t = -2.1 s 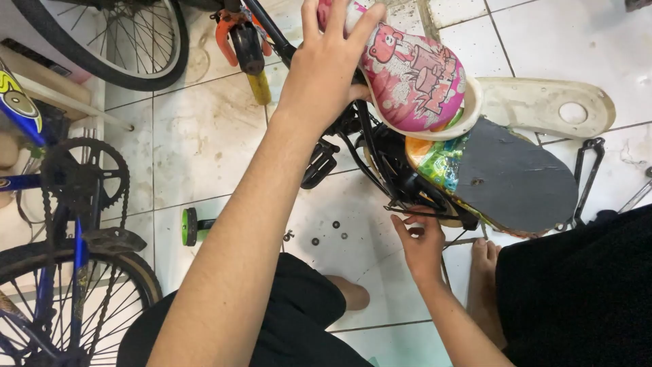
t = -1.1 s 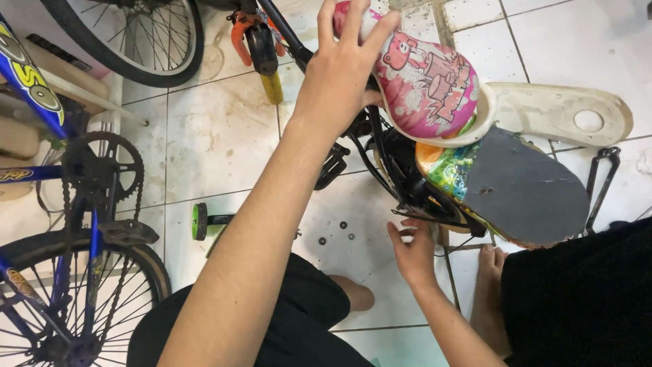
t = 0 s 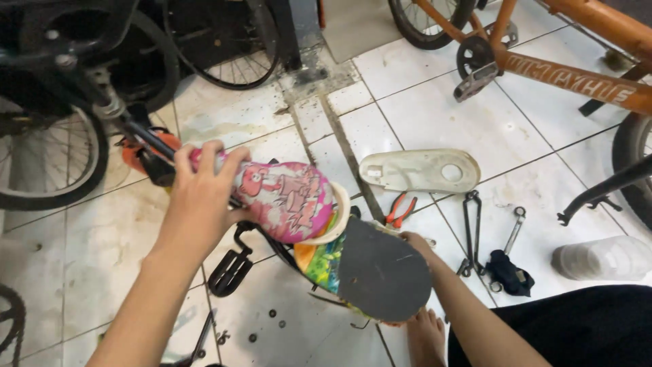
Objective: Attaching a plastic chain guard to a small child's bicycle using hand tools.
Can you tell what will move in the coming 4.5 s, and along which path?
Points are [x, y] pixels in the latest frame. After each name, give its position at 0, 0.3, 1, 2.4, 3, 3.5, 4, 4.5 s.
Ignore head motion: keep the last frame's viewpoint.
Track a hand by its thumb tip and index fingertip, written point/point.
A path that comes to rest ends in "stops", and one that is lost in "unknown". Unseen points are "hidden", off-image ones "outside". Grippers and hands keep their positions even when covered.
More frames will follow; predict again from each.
small black child's bicycle with pink saddle: [267, 209] [265, 202] [270, 199] [253, 236] [220, 251] [187, 249] [238, 239] [243, 237]
white plastic chain guard with blue cartoon print: [420, 170] [420, 170] [416, 134] [279, 298] [296, 280] [279, 260] [400, 232] [448, 265]
left hand: [250, 219]/[244, 158] [247, 220]/[241, 163] [252, 218]/[243, 160] [230, 223]/[238, 199] [248, 282]/[214, 254] [191, 184]/[189, 180] [218, 180]/[183, 173] [225, 177]/[194, 173]
right hand: [395, 242]/[398, 238] [442, 207]/[436, 185] [431, 167]/[434, 166] [303, 359]/[303, 345] [246, 344]/[247, 324] [274, 360]/[296, 296] [420, 251]/[411, 222] [435, 255]/[425, 254]

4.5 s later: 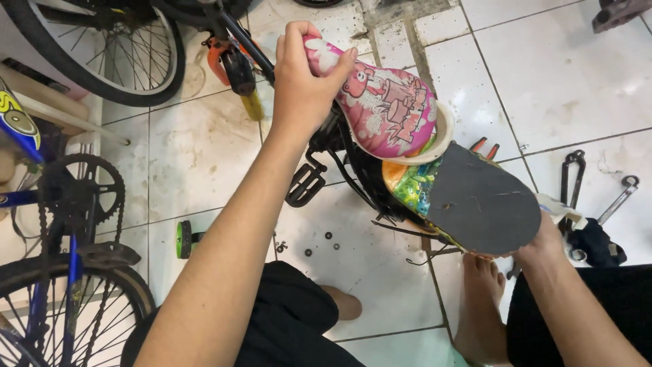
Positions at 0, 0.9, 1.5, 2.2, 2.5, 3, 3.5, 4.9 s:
small black child's bicycle with pink saddle: [357, 127] [315, 154] [312, 152] [315, 147] [322, 151] [323, 153] [333, 136] [330, 130]
white plastic chain guard with blue cartoon print: [555, 209] [499, 159] [499, 159] [499, 159] [499, 159] [499, 159] [499, 159] [392, 134]
left hand: [351, 54]/[320, 44] [257, 140]/[220, 116] [251, 129]/[252, 136] [260, 123]/[278, 122] [264, 125]/[289, 128] [264, 134]/[292, 140] [266, 126]/[293, 138] [275, 120]/[303, 129]
right hand: [547, 194]/[529, 194] [415, 223]/[410, 213] [421, 194]/[414, 192] [396, 180]/[401, 182] [401, 192]/[403, 189] [409, 191]/[406, 186] [504, 177]/[539, 138] [427, 165]/[431, 162]

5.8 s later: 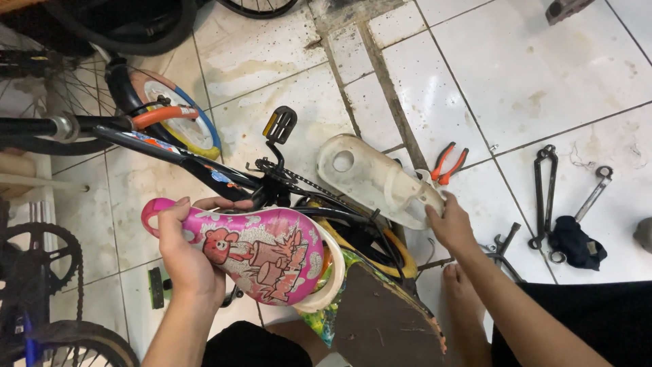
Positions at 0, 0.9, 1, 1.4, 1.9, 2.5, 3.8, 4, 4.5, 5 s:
small black child's bicycle with pink saddle: [265, 199] [265, 213] [264, 211] [263, 213] [266, 205] [267, 198] [273, 185] [274, 182] [272, 183] [269, 187]
white plastic chain guard with blue cartoon print: [379, 181] [363, 177] [363, 177] [363, 177] [363, 177] [363, 177] [370, 182] [370, 180] [360, 119] [360, 147]
left hand: [188, 203]/[227, 206] [205, 185]/[238, 191] [203, 185]/[236, 191] [201, 190]/[235, 195] [194, 199]/[236, 198] [198, 199]/[239, 200] [218, 199]/[244, 200] [214, 202]/[244, 201] [212, 200]/[243, 201] [207, 207]/[240, 207]
right hand: [428, 205]/[443, 192] [387, 222]/[389, 219] [387, 219]/[390, 216] [376, 220]/[368, 201] [390, 226]/[383, 206] [379, 226]/[377, 212] [415, 186]/[431, 172] [408, 208]/[414, 208] [401, 161]/[400, 158] [407, 181]/[409, 173]

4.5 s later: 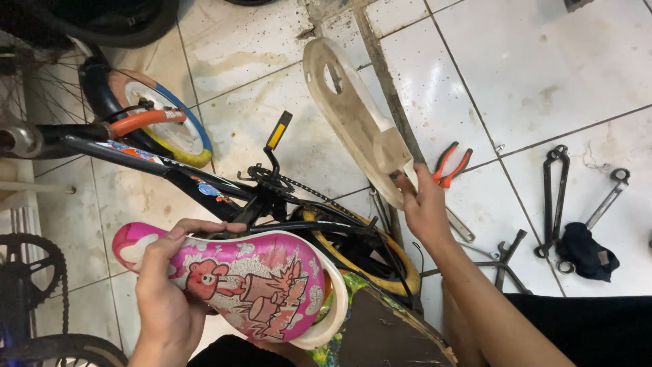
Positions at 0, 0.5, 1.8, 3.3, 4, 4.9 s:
small black child's bicycle with pink saddle: [252, 209] [248, 215] [233, 224] [222, 233] [216, 237] [187, 255]
white plastic chain guard with blue cartoon print: [357, 122] [356, 151] [328, 161] [310, 152] [318, 156] [364, 166]
left hand: [179, 234]/[218, 231] [174, 243]/[214, 239] [171, 247]/[208, 243] [161, 262]/[198, 254] [158, 266]/[190, 257] [138, 278]/[155, 275]
right hand: [400, 175]/[399, 170] [407, 193]/[409, 184] [376, 219]/[379, 202] [344, 213]/[357, 188] [340, 222]/[344, 182] [372, 225]/[391, 185]

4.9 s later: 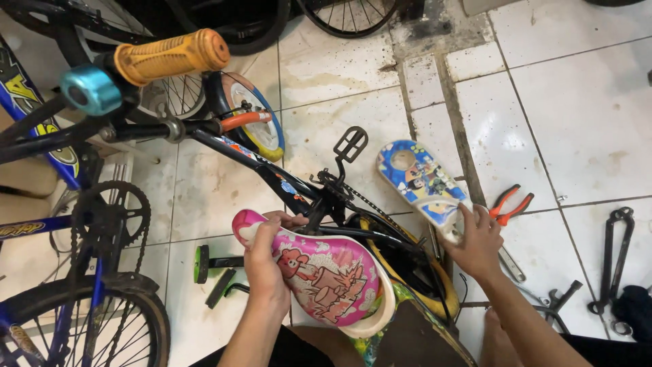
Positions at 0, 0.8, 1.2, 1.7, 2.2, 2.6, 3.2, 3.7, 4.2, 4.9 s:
small black child's bicycle with pink saddle: [316, 212] [269, 239] [299, 215] [311, 203] [316, 189] [312, 183] [310, 189] [326, 206] [343, 217] [346, 212]
white plastic chain guard with blue cartoon print: [426, 189] [412, 204] [427, 199] stops
left hand: [278, 221]/[288, 222] [278, 198]/[292, 187] [230, 201]/[261, 181] [273, 163]/[299, 177] [309, 163]/[282, 174] [302, 159]/[283, 167] [288, 146]/[294, 166] [323, 192]/[300, 186] [345, 204]/[343, 189] [325, 207]/[337, 199]
right hand: [438, 238]/[461, 205] [396, 226]/[396, 230] [408, 237]/[423, 238] [407, 231]/[416, 237] [407, 222]/[398, 218] [403, 217]/[397, 214] [384, 215]/[389, 226] [403, 244]/[389, 257] [431, 277]/[422, 271] [432, 266]/[426, 259]

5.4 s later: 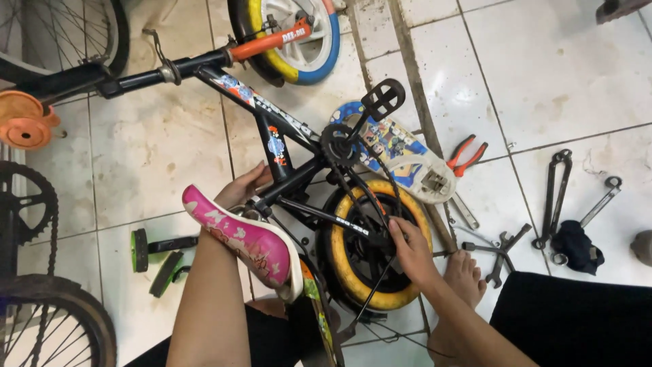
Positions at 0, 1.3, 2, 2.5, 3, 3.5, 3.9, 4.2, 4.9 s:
small black child's bicycle with pink saddle: [295, 175] [311, 190] [308, 181] [310, 192] stops
white plastic chain guard with blue cartoon print: [397, 155] [407, 155] [427, 144] [502, 109] [359, 155] [268, 143] [211, 169] [213, 178] [244, 205]
left hand: [265, 162]/[281, 163] [238, 204]/[228, 206] [235, 204]/[223, 196] [260, 193]/[212, 172] [400, 206]/[361, 185] [292, 216]/[260, 182] [229, 213]/[212, 191] [230, 218]/[212, 201] [235, 211]/[223, 202]
right hand: [394, 218]/[384, 216] [435, 181]/[454, 170] [461, 181]/[479, 174] [502, 160]/[508, 154] [441, 223]/[429, 201] [408, 232]/[405, 234] [410, 233]/[405, 231] [406, 229]/[401, 227] [415, 229]/[407, 254]

